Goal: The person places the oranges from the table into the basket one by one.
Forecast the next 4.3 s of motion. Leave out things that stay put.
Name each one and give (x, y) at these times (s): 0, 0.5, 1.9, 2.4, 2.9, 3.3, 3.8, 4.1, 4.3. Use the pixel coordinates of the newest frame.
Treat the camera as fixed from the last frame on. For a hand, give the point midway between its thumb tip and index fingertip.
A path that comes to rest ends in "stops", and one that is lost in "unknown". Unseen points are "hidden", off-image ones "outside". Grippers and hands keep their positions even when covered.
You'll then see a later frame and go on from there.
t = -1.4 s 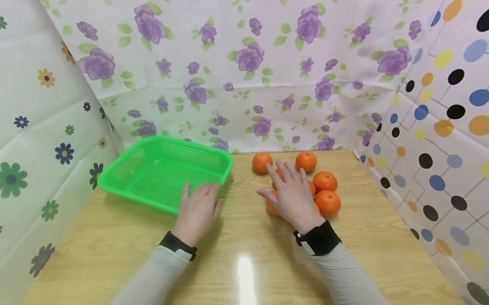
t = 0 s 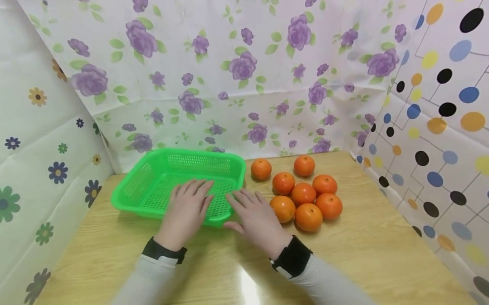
green plastic basket: (180, 184) (180, 184) (209, 178) (219, 175) (225, 174) stops
left hand: (211, 188) (201, 187) (207, 195) (207, 196) (208, 196) (203, 197) (201, 197) stops
right hand: (224, 207) (211, 211) (250, 199) (260, 195) (266, 193) stops

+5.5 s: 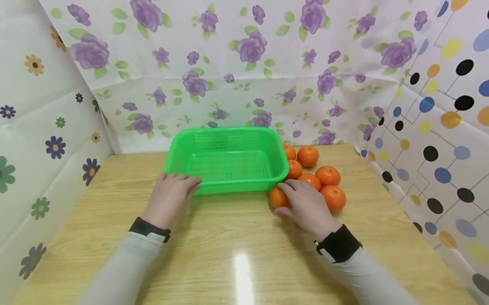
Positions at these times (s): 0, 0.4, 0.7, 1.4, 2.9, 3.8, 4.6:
orange: (280, 198) (280, 199) (279, 199) (278, 200) (264, 202) (260, 173) (254, 166)
right hand: (273, 195) (270, 198) (269, 200) (269, 200) (256, 203) (252, 173) (247, 163)

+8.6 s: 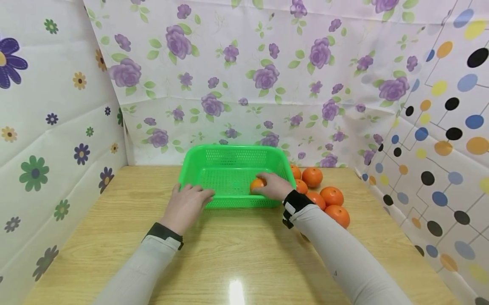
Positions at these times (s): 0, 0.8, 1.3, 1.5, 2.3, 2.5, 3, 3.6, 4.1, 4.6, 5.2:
right hand: (251, 182) (252, 180) (257, 179) (262, 185) (293, 206) (295, 210) (299, 215) (299, 218) (300, 220) stops

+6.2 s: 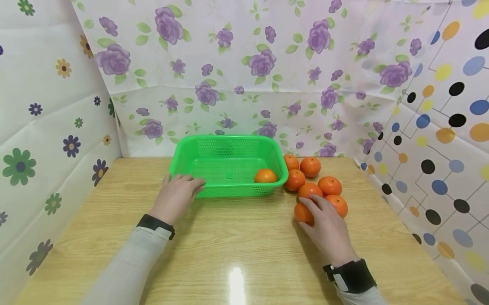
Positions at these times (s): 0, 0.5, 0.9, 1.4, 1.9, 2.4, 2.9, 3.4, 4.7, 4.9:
orange: (306, 213) (303, 209) (298, 199) (285, 183) (269, 172) (258, 168) (250, 167) (246, 170) (241, 175) (242, 175)
right hand: (296, 209) (293, 206) (289, 197) (276, 183) (260, 171) (249, 166) (242, 163) (239, 167) (234, 172) (234, 173)

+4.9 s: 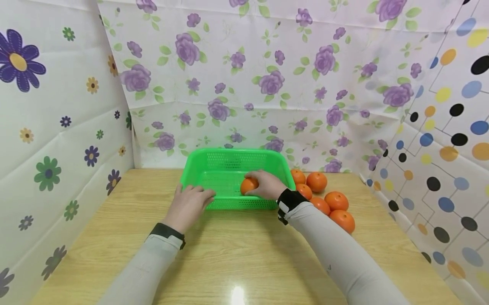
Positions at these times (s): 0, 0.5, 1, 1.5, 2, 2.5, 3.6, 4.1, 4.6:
right hand: (242, 184) (242, 184) (243, 186) (243, 186) (242, 185) (248, 184) (260, 190) (272, 195) (290, 205)

